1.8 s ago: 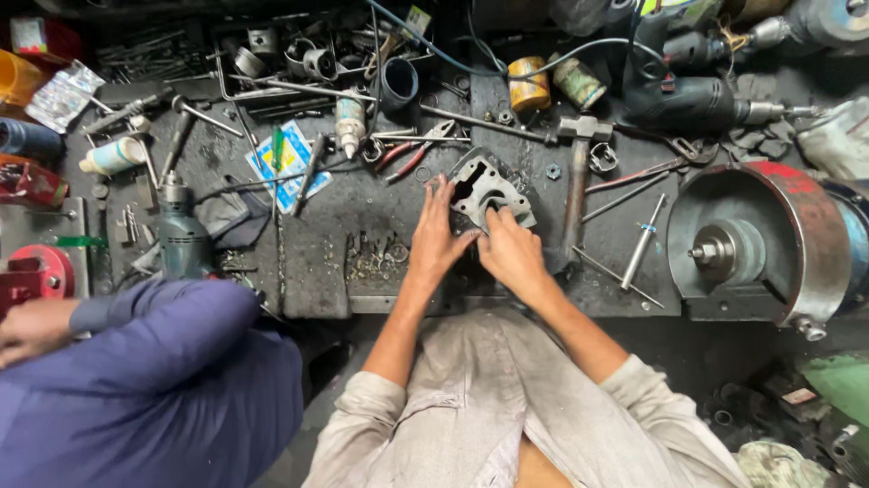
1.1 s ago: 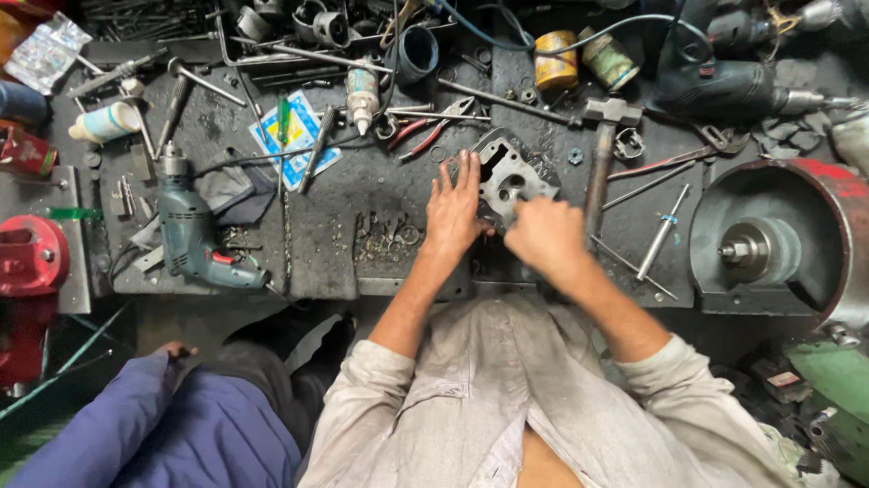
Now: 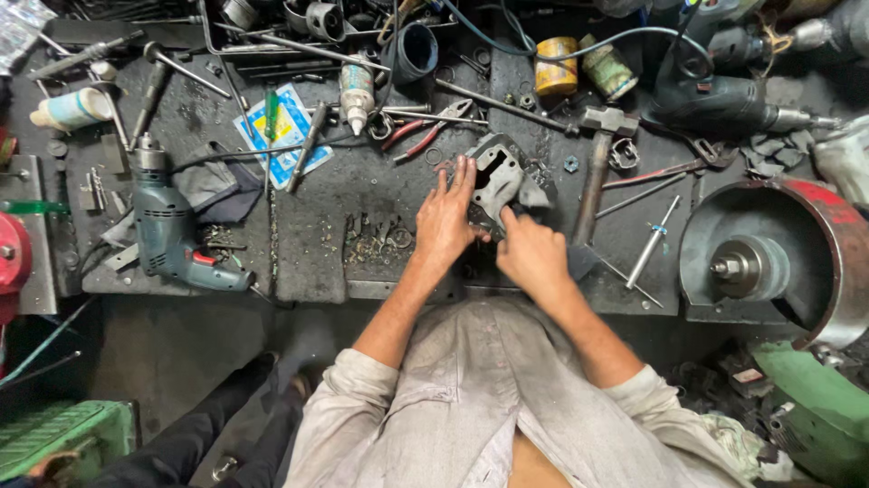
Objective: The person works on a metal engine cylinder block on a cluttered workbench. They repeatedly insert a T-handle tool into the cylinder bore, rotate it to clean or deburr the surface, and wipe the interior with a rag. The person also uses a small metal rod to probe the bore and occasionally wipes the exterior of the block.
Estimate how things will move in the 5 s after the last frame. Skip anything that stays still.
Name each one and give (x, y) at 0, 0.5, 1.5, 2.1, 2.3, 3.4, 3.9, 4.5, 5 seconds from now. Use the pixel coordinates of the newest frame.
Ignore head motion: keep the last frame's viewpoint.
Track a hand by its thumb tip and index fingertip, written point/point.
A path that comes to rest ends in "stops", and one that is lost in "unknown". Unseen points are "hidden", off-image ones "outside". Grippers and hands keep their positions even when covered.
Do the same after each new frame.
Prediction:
metal engine cylinder block: (500, 183) (500, 187) (572, 186) stops
grey rag: (523, 203) (518, 191) (734, 189) (666, 224) (734, 213) (668, 314) (633, 224) (548, 150) (599, 257)
left hand: (485, 241)/(469, 158) (486, 241)/(471, 158) (589, 287)/(615, 250) (512, 293)/(599, 222) (463, 183)/(536, 156) (582, 93)/(568, 86) (570, 180)/(584, 164) (531, 150)/(547, 148) (544, 229)/(577, 217)
right hand: (508, 243)/(508, 217) (536, 228)/(523, 206) (713, 206)/(690, 149) (669, 192)/(647, 179) (785, 188)/(769, 164) (666, 247)/(650, 219) (596, 183)/(587, 168) (550, 135)/(543, 115) (573, 181)/(570, 154)

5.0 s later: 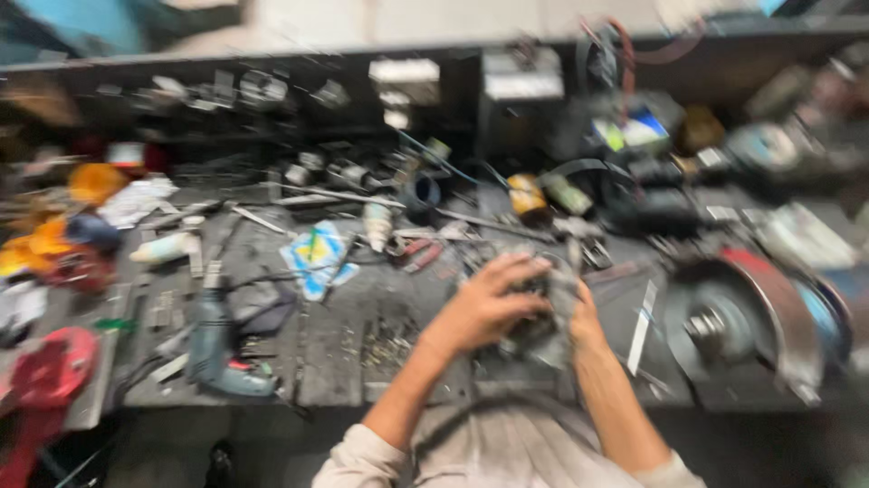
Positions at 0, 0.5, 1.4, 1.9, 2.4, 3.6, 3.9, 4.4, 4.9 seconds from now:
metal engine cylinder block: (502, 256) (502, 256) (495, 299) (494, 294) (490, 292) (481, 285) (490, 257) (509, 248) (511, 237)
grey rag: (546, 319) (576, 323) (597, 282) stops
small metal valve rod: hidden hidden (547, 308) (515, 298) (503, 298) (495, 284) hidden hidden hidden
left hand: (518, 319)/(539, 305) (495, 288)/(495, 268) (470, 291)/(498, 256) (461, 301)/(468, 278) (467, 310)/(462, 279) (498, 337)/(503, 347) (503, 269)/(483, 267) (501, 233)/(490, 221) (488, 267)/(487, 213)
right hand: (546, 293)/(540, 273) (596, 299)/(587, 279) (543, 306)/(543, 294) (527, 295)/(533, 292) (509, 299)/(516, 296) (500, 302)/(500, 271) (504, 242)/(500, 223) (503, 226)/(500, 226) (502, 218)/(493, 213)

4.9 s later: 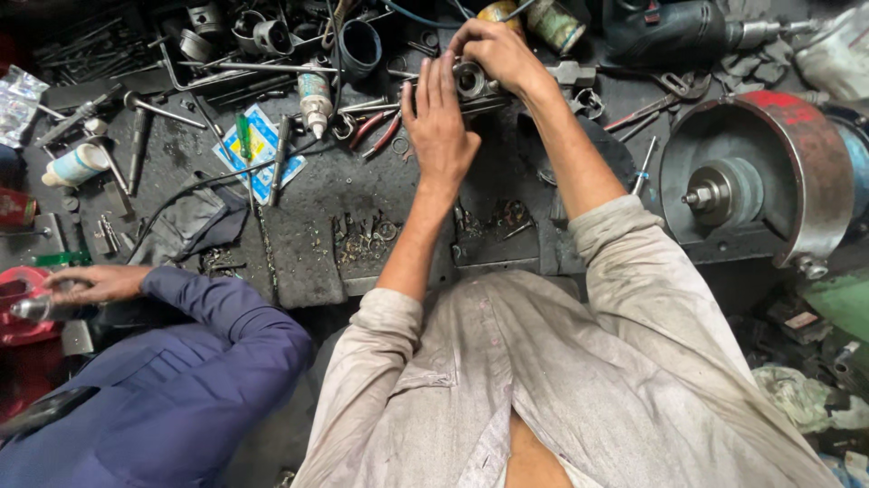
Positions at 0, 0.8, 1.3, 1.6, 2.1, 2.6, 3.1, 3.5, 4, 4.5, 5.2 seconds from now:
metal engine cylinder block: (475, 87) (474, 98) (472, 89) (472, 92) (471, 91) (468, 85) (452, 150) (451, 160) (463, 153) (466, 170) (466, 157)
small metal valve rod: hidden hidden hidden hidden hidden hidden (462, 130) (461, 152) outside (553, 104) (522, 82)
left hand: (456, 127)/(444, 52) (481, 132)/(447, 64) (482, 135)/(445, 63) (485, 136)/(442, 61) (465, 134)/(446, 60) (494, 133)/(442, 56) (440, 181)/(447, 178) (459, 189)/(436, 190) (459, 191)/(433, 193) (439, 186)/(404, 140) (353, 153)/(342, 141)
right hand: (468, 54)/(455, 48) (478, 49)/(463, 38) (480, 48)/(470, 48) (480, 46)/(459, 37) (481, 53)/(464, 46) (480, 43)/(467, 36) (482, 142)/(470, 131) (462, 174)/(463, 162) outside (532, 105)/(531, 96) (500, 70)/(506, 63)

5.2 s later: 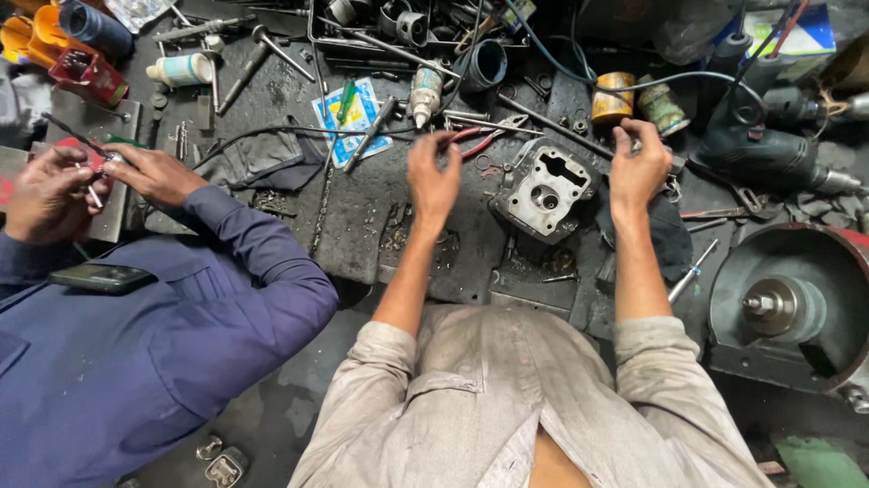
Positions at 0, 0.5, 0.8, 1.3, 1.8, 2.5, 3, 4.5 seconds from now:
grey rag: (665, 237) (665, 237) (665, 237) (607, 230) (634, 223) (629, 302) (614, 297) (572, 257)
steel T-handle tool: (686, 281) (686, 281) (686, 281) (686, 281) (686, 281) (686, 281) (711, 287) (542, 259)
small blue cutter head: (695, 271) (695, 271) (695, 271) (695, 271) (695, 271) (695, 271) (678, 280) hidden
white squeeze bottle with nozzle: (425, 94) (413, 80) (432, 80) stops
left hand: (455, 148)/(449, 134) (413, 88)/(391, 81) (415, 63)/(394, 26) (545, 229)/(545, 203) (607, 276)/(654, 234) (554, 301)/(592, 285) (588, 310)/(589, 280) (500, 277)/(524, 267)
right hand: (618, 125)/(626, 121) (617, 180)/(619, 176) (613, 197)/(615, 190) (635, 253)/(644, 242) (659, 236)/(647, 214) (657, 295)/(682, 289) (655, 303)/(683, 291) (540, 314)/(549, 259)

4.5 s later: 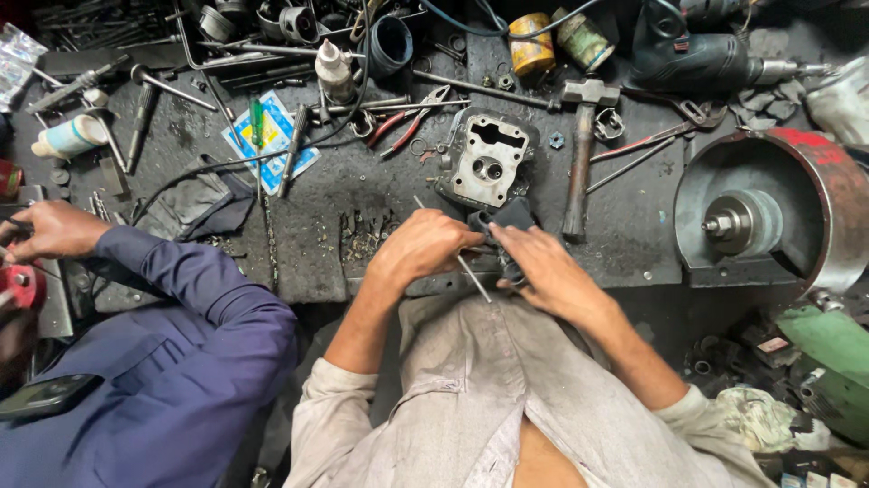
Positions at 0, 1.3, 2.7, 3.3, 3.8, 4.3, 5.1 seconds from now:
grey rag: (505, 230) (551, 296) (626, 181) stops
steel T-handle tool: (462, 252) (530, 223) (440, 239) (443, 233) stops
small blue cutter head: hidden hidden (476, 255) (478, 248) (474, 244) (473, 248) (534, 205)
left hand: (456, 259)/(476, 242) (548, 261)/(545, 202) (424, 178)/(406, 213) (419, 171)/(401, 208) (414, 169)/(400, 209) stops
right hand: (504, 285)/(497, 228) (516, 280)/(504, 262) (477, 265)/(451, 261) (478, 244)/(465, 247) (479, 232)/(455, 254) (486, 236)/(453, 263) (483, 236)/(460, 260)

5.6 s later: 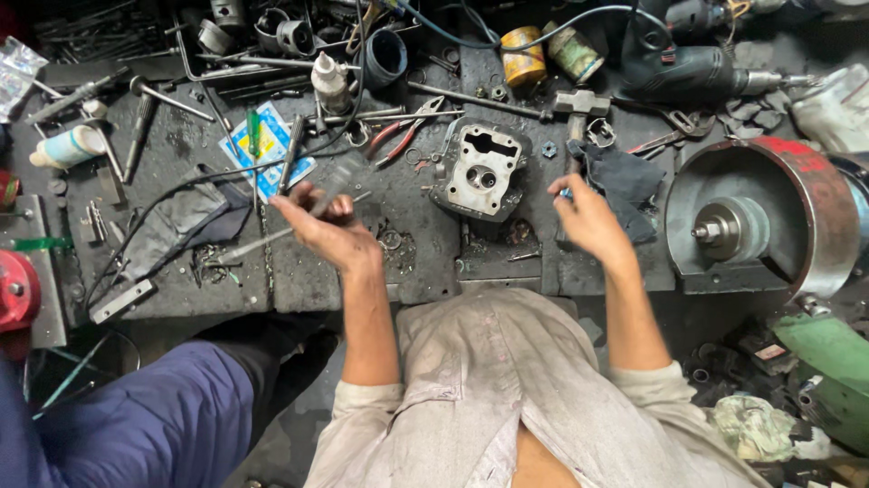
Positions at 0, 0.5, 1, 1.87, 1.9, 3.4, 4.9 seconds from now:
steel T-handle tool: (323, 203) (407, 208) (422, 210) (436, 213) (436, 214) (460, 254) (448, 245)
small blue cutter head: (565, 194) (552, 130) (556, 123) stops
left hand: (271, 201)/(306, 189) (389, 217)/(407, 204) (428, 216)/(424, 204) (436, 220)/(435, 210) (436, 220)/(436, 210) (461, 258)/(460, 251) (417, 209)/(442, 231)
right hand: (553, 199)/(554, 188) (548, 137)/(554, 118) (554, 158)/(555, 139) (542, 131)/(540, 122) (535, 125)/(534, 116) (505, 252)/(503, 271) (506, 228)/(499, 285)

